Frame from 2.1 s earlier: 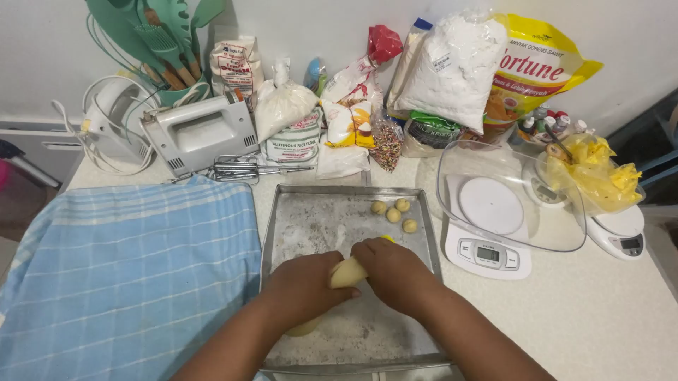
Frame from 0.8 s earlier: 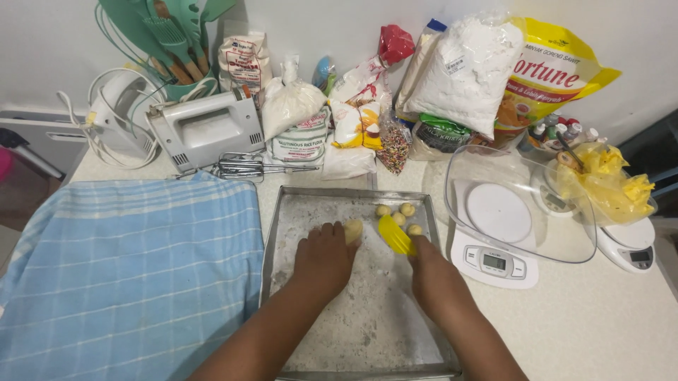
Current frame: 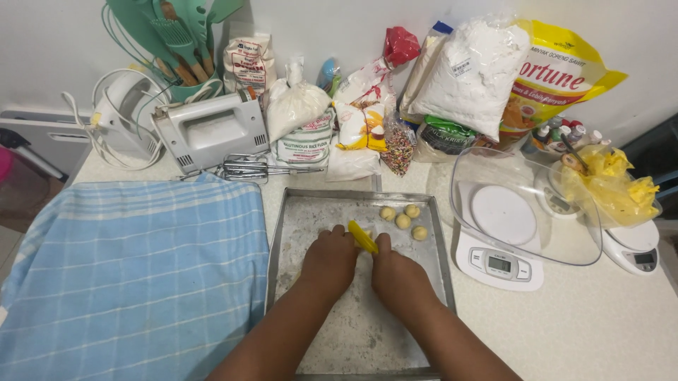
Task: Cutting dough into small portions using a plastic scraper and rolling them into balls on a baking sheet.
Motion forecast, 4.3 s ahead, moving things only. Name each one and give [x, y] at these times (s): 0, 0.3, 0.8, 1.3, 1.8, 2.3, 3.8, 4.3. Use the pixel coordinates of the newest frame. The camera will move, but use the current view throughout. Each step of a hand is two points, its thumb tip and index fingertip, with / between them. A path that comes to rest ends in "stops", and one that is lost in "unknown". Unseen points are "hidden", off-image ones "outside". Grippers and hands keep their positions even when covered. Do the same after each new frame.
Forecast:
large dough log: hidden hidden hidden [300, 275] [304, 268] [318, 272] stops
yellow plastic scraper: [368, 241] [361, 240] [355, 236] [375, 251] [418, 241] [412, 245] [434, 237] [427, 229]
small dough piece: hidden hidden hidden [365, 232] [365, 232] [385, 244] [391, 252] [390, 251]
left hand: [345, 255]/[348, 246] [345, 256]/[349, 248] [344, 253]/[346, 245] [351, 248]/[344, 234] [352, 232]/[344, 219] [386, 253]/[373, 250] [401, 256]/[402, 251] [389, 252]/[392, 244]
right hand: [375, 257]/[377, 253] [375, 262]/[370, 249] [369, 256]/[365, 246] [389, 279]/[388, 264] [416, 258]/[411, 252] [396, 262]/[401, 232] [395, 258]/[401, 241] [401, 253]/[396, 242]

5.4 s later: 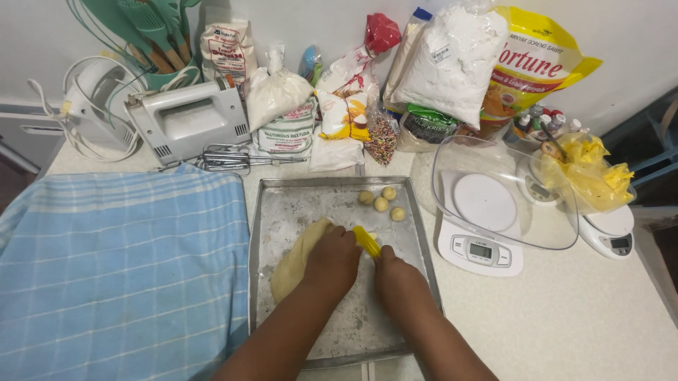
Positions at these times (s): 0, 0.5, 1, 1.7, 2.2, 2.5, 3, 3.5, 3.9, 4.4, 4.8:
yellow plastic scraper: [370, 244] [360, 238] [376, 256] [379, 290] stops
small dough piece: hidden hidden [350, 238] [355, 238] [420, 196] [487, 200] [485, 201] [485, 201] [485, 201] [485, 201] [484, 195]
left hand: [359, 250]/[352, 252] [350, 253]/[352, 254] [352, 235]/[347, 239] [348, 230]/[350, 218] [354, 229]/[353, 216] [354, 233]/[354, 218] [354, 234]/[359, 222] [355, 236]/[361, 225] stops
right hand: [379, 263]/[382, 262] [376, 264]/[372, 257] [392, 281]/[394, 274] [355, 250]/[352, 222] [428, 200]/[425, 191] [489, 205]/[492, 187] [518, 175]/[517, 178] [507, 180]/[509, 182] [503, 181]/[504, 184] [507, 191]/[497, 187] [481, 202]/[488, 193]

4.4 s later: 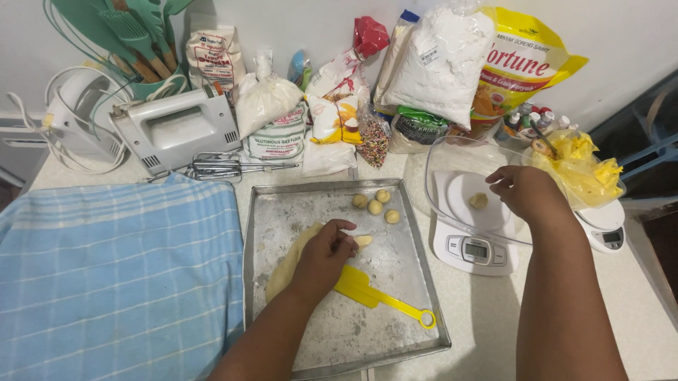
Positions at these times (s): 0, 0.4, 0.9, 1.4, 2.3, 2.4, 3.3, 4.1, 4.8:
small dough piece: [478, 200] [476, 194] [401, 200] [378, 213] [357, 242] [358, 245] [378, 229] [479, 192] [474, 204]
small oblong dough piece: [362, 240] [362, 240] [362, 240] [362, 240] [347, 242] stops
left hand: [348, 239]/[356, 233] [347, 241]/[353, 231] [347, 240]/[352, 230] [338, 236]/[347, 225] [360, 244]/[357, 232] [360, 247]/[358, 237] [351, 237]/[352, 237] stops
right hand: [499, 189]/[489, 185] [474, 201]/[480, 192] [394, 207]/[388, 193] [376, 216]/[372, 204] [360, 245]/[357, 236] [361, 248]/[358, 241] [383, 236]/[380, 230] [481, 190]/[482, 192] [497, 181]/[492, 180]

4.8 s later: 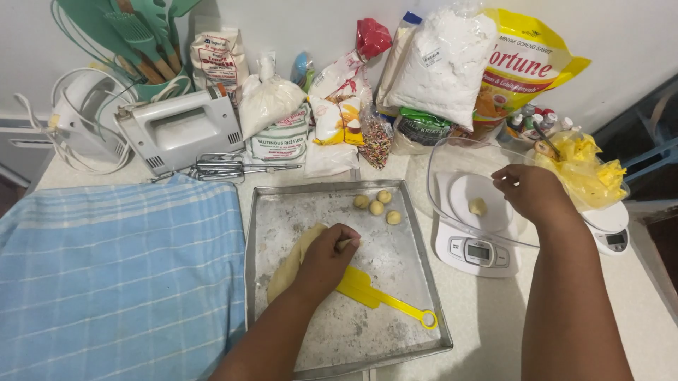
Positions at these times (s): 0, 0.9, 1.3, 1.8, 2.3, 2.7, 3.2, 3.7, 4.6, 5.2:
large dough log: [289, 264] [289, 264] [289, 264] [289, 264] [289, 264] [306, 272] [304, 276] stops
yellow plastic scraper: [378, 295] [378, 295] [378, 295] [378, 295] [382, 299] [374, 277] [348, 243] [339, 234] [316, 232] [339, 249]
small dough piece: [477, 206] [477, 206] [480, 193] [379, 192] [368, 192] stops
small oblong dough piece: [344, 244] [344, 241] [346, 232] [339, 223] [387, 257] [398, 265] stops
left hand: [355, 241]/[358, 244] [354, 239]/[360, 238] [351, 239]/[352, 223] [333, 229]/[341, 212] [378, 262]/[382, 232] [325, 245]/[306, 239] [319, 246]/[314, 235] [323, 246]/[314, 239] [317, 246]/[308, 244] [315, 246]/[304, 238]
right hand: [500, 183]/[495, 182] [483, 216]/[476, 196] [477, 196]/[480, 187] [385, 193]/[378, 184] [394, 311]/[404, 296] [398, 300]/[398, 297] [362, 253]/[359, 247] [356, 257]/[360, 261] [334, 252]/[334, 256] [361, 273]/[355, 270]

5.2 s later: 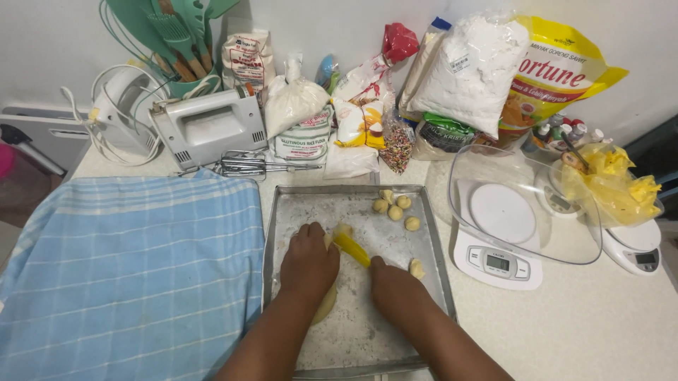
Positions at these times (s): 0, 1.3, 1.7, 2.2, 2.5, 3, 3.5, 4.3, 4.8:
large dough log: [321, 277] [306, 272] stops
yellow plastic scraper: [356, 251] [383, 301] stops
short dough strip: [343, 230] [386, 233] [386, 234] [386, 235] [386, 230] stops
left hand: [332, 246]/[321, 238] [390, 240]/[383, 227] [375, 230]/[376, 219] [381, 236]/[380, 229] [386, 237]/[379, 227] [373, 226]/[378, 224] [383, 234]/[383, 225] [388, 241]/[381, 224] [378, 239]/[381, 225]
right hand: [377, 277]/[371, 273] [382, 240]/[384, 222] [390, 234]/[389, 221] [387, 240]/[388, 227] [390, 237]/[387, 219] [396, 233]/[393, 223] [384, 239]/[385, 227] [392, 233]/[386, 224] [405, 326]/[401, 303]

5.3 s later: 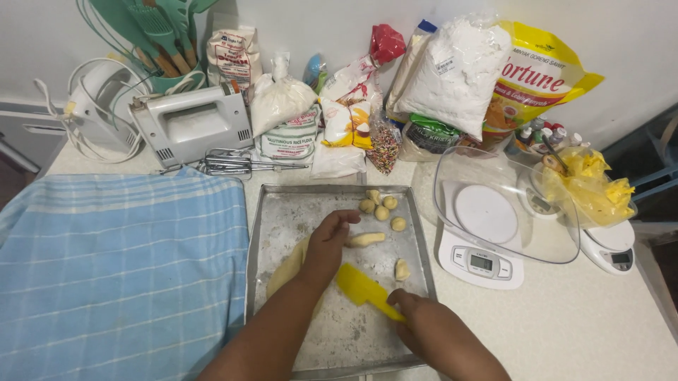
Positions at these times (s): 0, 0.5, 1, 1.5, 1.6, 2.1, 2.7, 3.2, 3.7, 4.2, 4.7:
yellow plastic scraper: [376, 295] [411, 241] [394, 243] [372, 248] [371, 246] [366, 240] [374, 280] [382, 288] stops
short dough strip: [366, 239] [365, 238] [365, 239] [361, 241] [360, 241] [357, 238] [352, 227] [385, 221] [473, 216] stops
left hand: [345, 226]/[358, 217] [361, 245]/[364, 235] [361, 248]/[359, 241] [360, 245]/[357, 240] [361, 246]/[357, 239] [355, 242]/[352, 241] [346, 220]/[349, 212] [356, 227]/[358, 220] [355, 228]/[363, 225] [346, 239]/[354, 243] [344, 223]/[360, 231]
right hand: [401, 329]/[391, 303] [423, 275]/[426, 265] [406, 269]/[410, 275] [389, 285]/[388, 280] [395, 286]/[387, 281] [383, 273]/[381, 272] [387, 293]/[396, 284] [387, 228]/[384, 209] [490, 212]/[490, 208] [499, 201]/[500, 203] [490, 210]/[489, 206]

